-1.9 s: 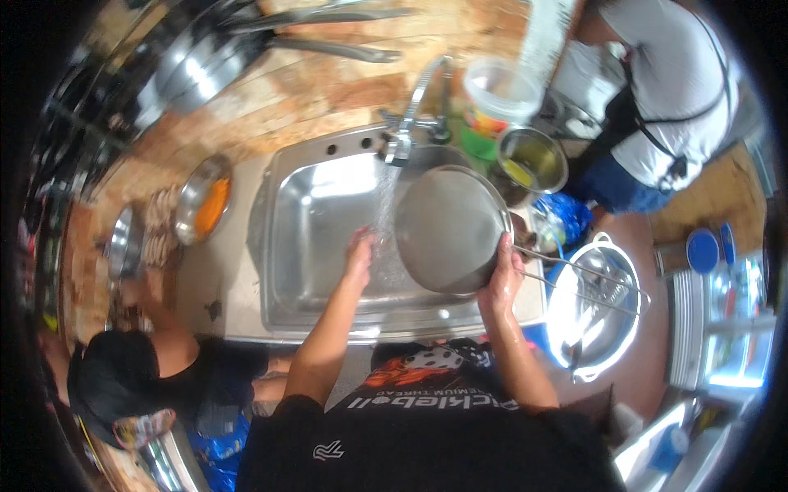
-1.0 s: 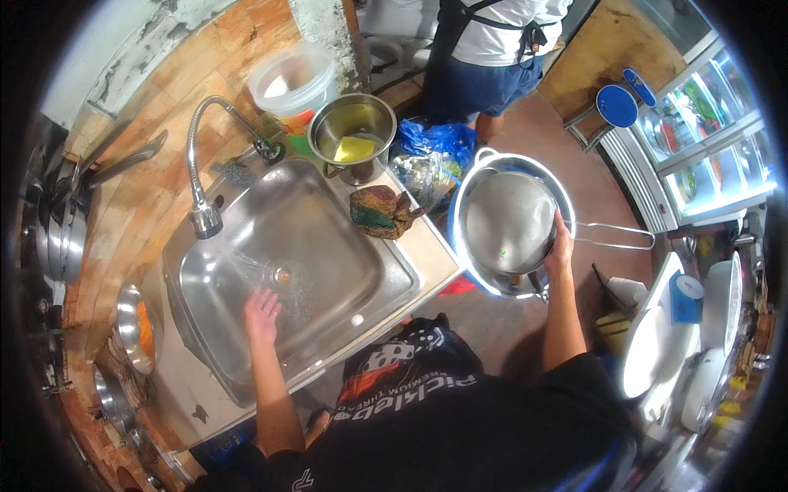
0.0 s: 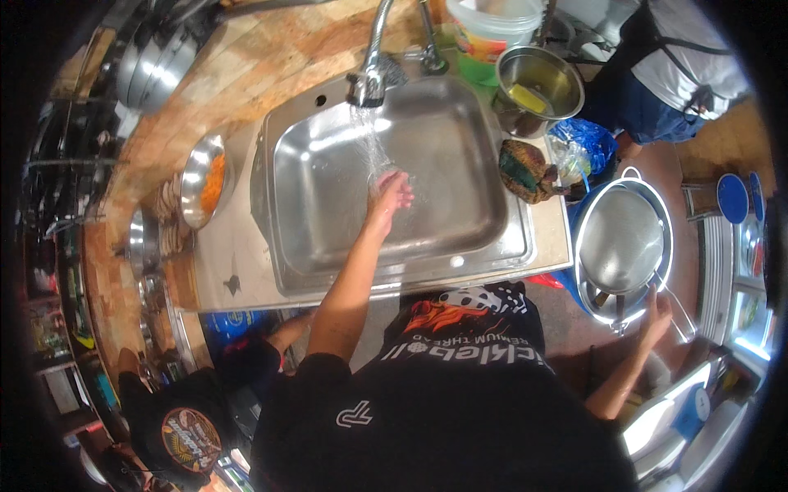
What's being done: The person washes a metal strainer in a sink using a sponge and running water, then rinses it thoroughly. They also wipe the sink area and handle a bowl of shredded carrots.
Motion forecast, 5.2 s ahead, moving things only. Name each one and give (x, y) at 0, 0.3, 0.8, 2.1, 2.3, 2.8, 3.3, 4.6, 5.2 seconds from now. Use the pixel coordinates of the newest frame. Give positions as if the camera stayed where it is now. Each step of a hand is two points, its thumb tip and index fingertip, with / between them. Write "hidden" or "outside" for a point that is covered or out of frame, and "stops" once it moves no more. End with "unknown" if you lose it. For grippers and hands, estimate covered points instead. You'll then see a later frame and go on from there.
dark green and brown patterned cloth: (528, 171) (528, 171) (528, 171) (470, 259) (423, 254) (381, 156) (422, 181) hidden (395, 193)
left hand: (402, 174)/(405, 176) (400, 198)/(395, 199) (416, 166)/(410, 171) (413, 217)/(409, 210) (369, 225)/(366, 221) (386, 144)/(390, 143) (394, 153)/(402, 151) (406, 174)/(409, 180) (384, 168)/(397, 167)
right hand: (652, 285)/(651, 295) (548, 222)/(552, 228) (420, 160)/(396, 165) (449, 282)/(430, 267) (387, 264)/(378, 247) (399, 163)/(401, 173) (432, 175)/(431, 171) (376, 176)/(387, 185) (383, 179)/(398, 175)

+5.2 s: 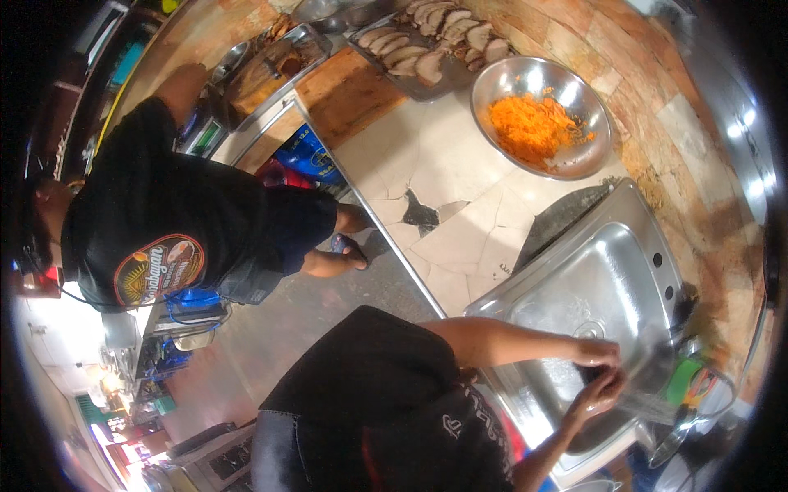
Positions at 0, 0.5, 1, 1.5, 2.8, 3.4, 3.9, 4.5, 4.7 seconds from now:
dark green and brown patterned cloth: (593, 371) (573, 367) (491, 305) (528, 319) (564, 452) (499, 358) (542, 431) (601, 441) (631, 425)
left hand: (616, 365)/(613, 362) (579, 379)/(582, 371) (485, 317)/(493, 308) (526, 326)/(529, 313) (547, 456)/(556, 458) (478, 369)/(499, 371) (528, 425)/(542, 438) (589, 439)/(600, 441) (622, 426)/(634, 425)
right hand: (606, 365)/(607, 366) (597, 366)/(595, 356) (566, 391)/(566, 385) (571, 425)/(576, 421) (564, 462)/(571, 460) (547, 464)/(553, 463) (516, 461)/(521, 458) (529, 451)/(531, 446) (536, 464)/(537, 459)

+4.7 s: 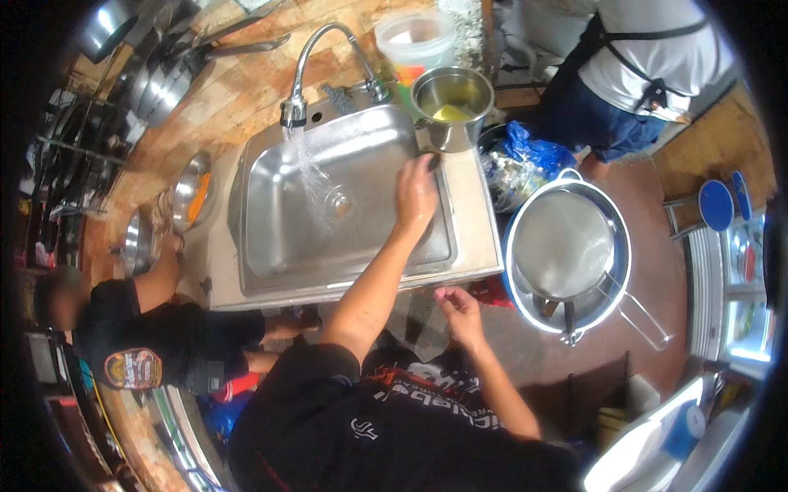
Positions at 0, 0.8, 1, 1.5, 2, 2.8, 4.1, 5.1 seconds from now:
dark green and brown patterned cloth: (430, 162) (416, 169) (430, 198) (286, 183) (278, 115) (282, 124) (233, 138) (233, 138)
grey steel wool scrubber: (337, 97) (337, 97) (337, 97) (337, 97) (337, 97) (337, 97) (277, 113) hidden
chrome flexible gooseneck faucet: (304, 57) (304, 57) (304, 57) (315, 70) (326, 73) (345, 80) (334, 82) (330, 78)
left hand: (427, 175)/(430, 157) (428, 190)/(427, 173) (443, 215)/(447, 197) (325, 185)/(314, 184) (318, 115)/(317, 105) (333, 120)/(335, 109) (280, 115)/(278, 109) (371, 96)/(369, 90)
right hand: (441, 295)/(439, 292) (478, 282)/(474, 281) (477, 263)/(475, 261) (306, 118)/(330, 105) (315, 118)/(327, 100) (341, 133)/(353, 110) (338, 137)/(351, 117) (338, 140)/(352, 120)

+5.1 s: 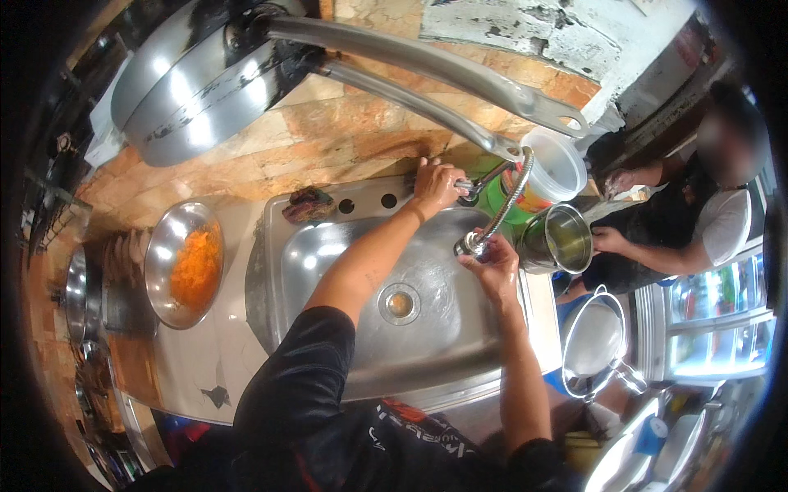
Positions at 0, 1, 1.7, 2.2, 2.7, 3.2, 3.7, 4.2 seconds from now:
dark green and brown patterned cloth: (309, 205) (309, 205) (291, 395) (461, 273) (458, 284) (456, 295) (458, 296) (431, 320)
chrome flexible gooseneck faucet: (508, 203) (507, 204) (494, 194) (506, 207) (520, 206) stops
left hand: (466, 191)/(463, 183) (381, 210)/(378, 201) (310, 384)/(302, 371) (465, 228)/(472, 228) (471, 260)/(458, 251) (448, 269)/(438, 262) (462, 276)/(452, 271) (438, 308)/(433, 308)
right hand: (461, 256)/(475, 235) (469, 247)/(482, 226) (459, 232)/(469, 215) (479, 244)/(481, 224) (473, 251)/(454, 248) (447, 261)/(440, 255) (451, 267)/(439, 270) (425, 295)/(412, 295)

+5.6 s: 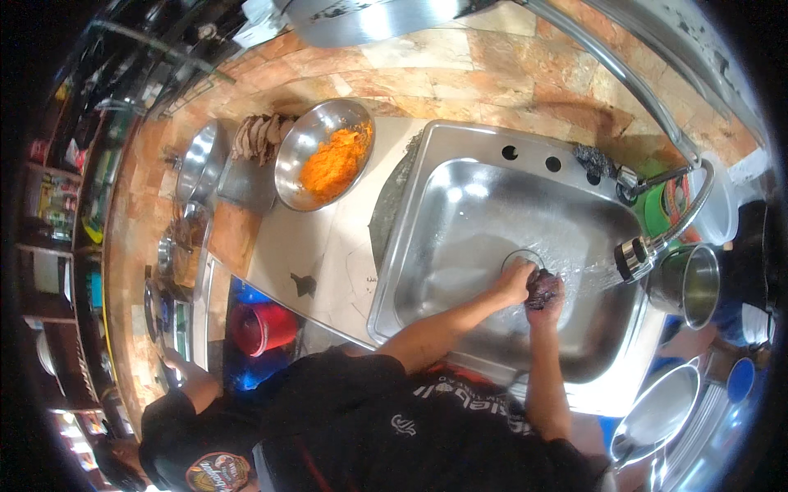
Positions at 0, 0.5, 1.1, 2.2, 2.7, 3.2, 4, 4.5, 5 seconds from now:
dark green and brown patterned cloth: (540, 289) (552, 297) (542, 293) hidden hidden hidden (526, 307) hidden hidden
left hand: (528, 277)/(535, 271) (425, 144)/(406, 131) (511, 219)/(507, 217) (569, 319)/(567, 308) (562, 322)/(559, 321) (556, 282)/(554, 278) (507, 277)/(509, 278) (538, 306)/(535, 303) (488, 375)/(490, 363)
right hand: (554, 276)/(548, 271) (561, 291)/(559, 280) (556, 288)/(552, 282) (573, 294)/(567, 284) (559, 306)/(553, 296) (561, 292)/(551, 284) (553, 311)/(537, 292) (535, 302)/(527, 291) (572, 309)/(551, 307)

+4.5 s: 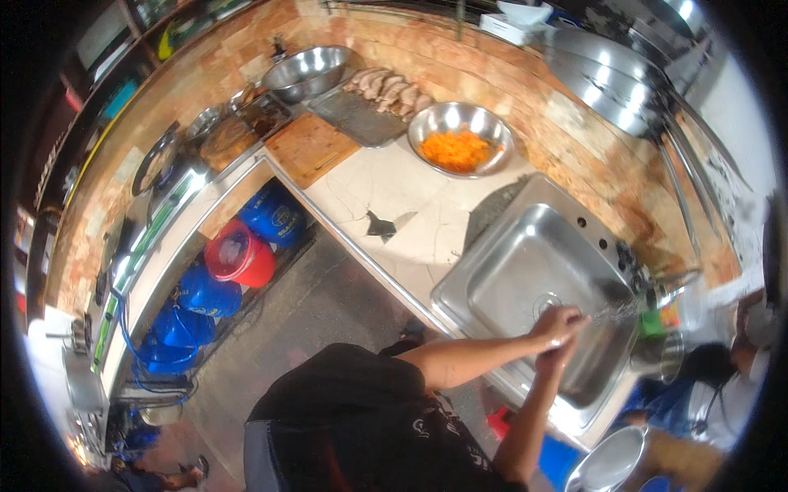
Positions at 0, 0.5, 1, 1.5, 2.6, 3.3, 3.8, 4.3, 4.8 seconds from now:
dark green and brown patterned cloth: hidden hidden hidden (558, 313) (492, 245) (486, 249) (442, 223) (340, 178) (424, 137)
steel bowl of shredded carrots: (461, 139) (461, 139) (461, 139) (461, 139) (461, 139) (461, 139) (461, 139) (461, 144) (502, 171)
left hand: (585, 320)/(576, 322) (524, 372)/(529, 362) (580, 315)/(575, 320) (555, 280)/(553, 295) (497, 223)/(499, 232) (496, 234)/(503, 242) (448, 229)/(451, 215) (348, 200)/(347, 182) (432, 156)/(427, 137)
right hand: (572, 324)/(565, 316) (589, 341)/(572, 338) (565, 327)/(560, 332) (591, 311)/(588, 310) (586, 328)/(592, 320) (547, 331)/(556, 317) (548, 247)/(567, 250) (497, 186)/(490, 188) (546, 249)/(549, 248)

